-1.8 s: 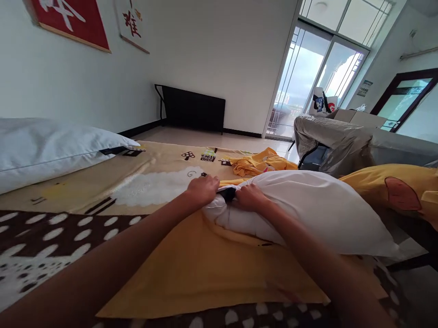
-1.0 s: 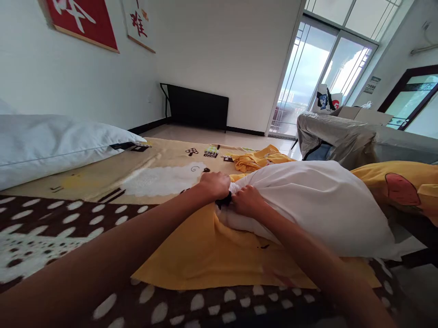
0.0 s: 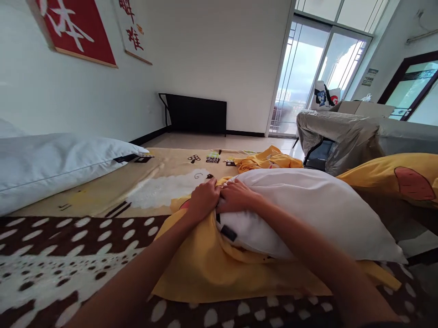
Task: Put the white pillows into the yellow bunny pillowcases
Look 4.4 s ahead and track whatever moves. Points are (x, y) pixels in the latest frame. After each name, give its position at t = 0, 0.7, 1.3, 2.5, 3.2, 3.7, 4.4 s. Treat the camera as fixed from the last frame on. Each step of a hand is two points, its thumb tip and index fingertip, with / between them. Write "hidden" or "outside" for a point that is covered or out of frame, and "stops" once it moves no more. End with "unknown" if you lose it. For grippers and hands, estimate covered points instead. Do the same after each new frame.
white pillow: (308, 211) (299, 224) (303, 223) (294, 218) (302, 214) (293, 218) (283, 227)
yellow bunny pillowcase: (205, 257) (192, 254) (177, 266) (178, 229) (203, 231) (186, 254) (154, 254)
left hand: (217, 185)/(216, 187) (216, 181)/(217, 181) (210, 179)/(212, 179) (210, 217)/(218, 204) (226, 177)/(228, 164) (197, 219)/(209, 203) (208, 171)/(212, 165)
right hand: (214, 208)/(221, 196) (244, 189)/(246, 181) (240, 193)/(238, 190) (246, 258)/(235, 240) (233, 214)/(232, 223) (254, 175)/(257, 170) (241, 190)/(250, 188)

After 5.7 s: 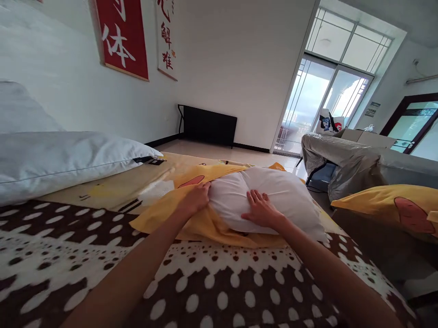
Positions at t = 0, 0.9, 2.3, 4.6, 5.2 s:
yellow bunny pillowcase: (192, 208) (195, 205) (206, 212) (215, 192) (219, 195)
left hand: (206, 193)/(212, 190) (251, 209)/(248, 208) (198, 184)/(198, 183) (194, 191)/(191, 194) (198, 193)/(196, 190)
right hand: (243, 213)/(248, 193) (245, 193)/(242, 195) (218, 222)/(213, 217) (202, 203)/(199, 197) (205, 198)/(201, 201)

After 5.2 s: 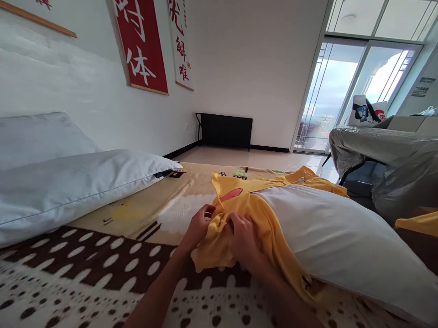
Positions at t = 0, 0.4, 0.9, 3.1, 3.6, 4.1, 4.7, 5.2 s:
white pillow: (328, 235) (334, 238) (330, 238) (329, 241) (332, 241) (323, 243) (316, 244) (357, 243)
yellow bunny pillowcase: (246, 219) (244, 222) (241, 226) (232, 240) (245, 238) (238, 247) (226, 257) (273, 218)
right hand: (229, 225)/(226, 229) (216, 235)/(208, 216) (223, 251)/(214, 233) (224, 246)/(222, 250) (214, 251)/(210, 243) (207, 299)/(199, 297) unknown

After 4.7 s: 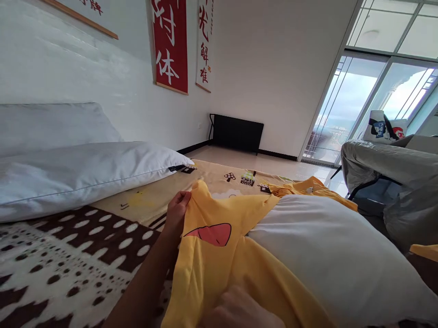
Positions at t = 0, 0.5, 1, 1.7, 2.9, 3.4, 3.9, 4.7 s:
white pillow: (325, 255) (379, 254) (338, 240) (338, 241) (339, 240) (339, 240) (351, 244) (350, 244)
yellow bunny pillowcase: (233, 255) (290, 221) (255, 229) (249, 234) (250, 228) (252, 220) (262, 228) (270, 231)
left hand: (196, 192)/(191, 198) (218, 214)/(229, 219) (215, 205)/(220, 213) (219, 215)/(217, 218) (225, 211)/(224, 214) (224, 206)/(224, 211) unknown

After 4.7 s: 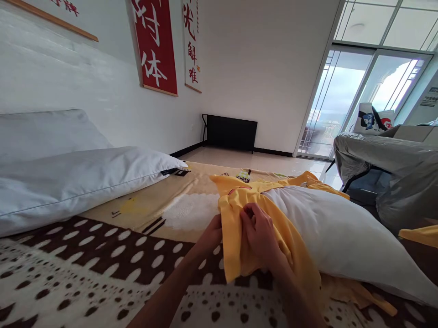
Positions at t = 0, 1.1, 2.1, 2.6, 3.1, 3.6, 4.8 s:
left hand: (238, 227)/(239, 224) (230, 212)/(232, 208) (234, 221)/(235, 208) (230, 214)/(234, 213) (232, 220)/(233, 210) unknown
right hand: (244, 213)/(243, 215) (250, 209)/(248, 210) (238, 215)/(235, 221) (235, 220)/(234, 222) (238, 216)/(236, 220) (234, 221)/(237, 225) (239, 217)/(235, 221)

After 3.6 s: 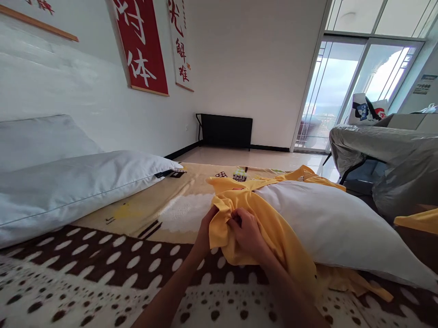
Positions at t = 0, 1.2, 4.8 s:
white pillow: (325, 226) (323, 227) (293, 250)
yellow bunny pillowcase: (257, 220) (256, 221) (218, 235)
right hand: (229, 220)/(231, 225) (233, 216)/(229, 221) (237, 210)/(241, 212)

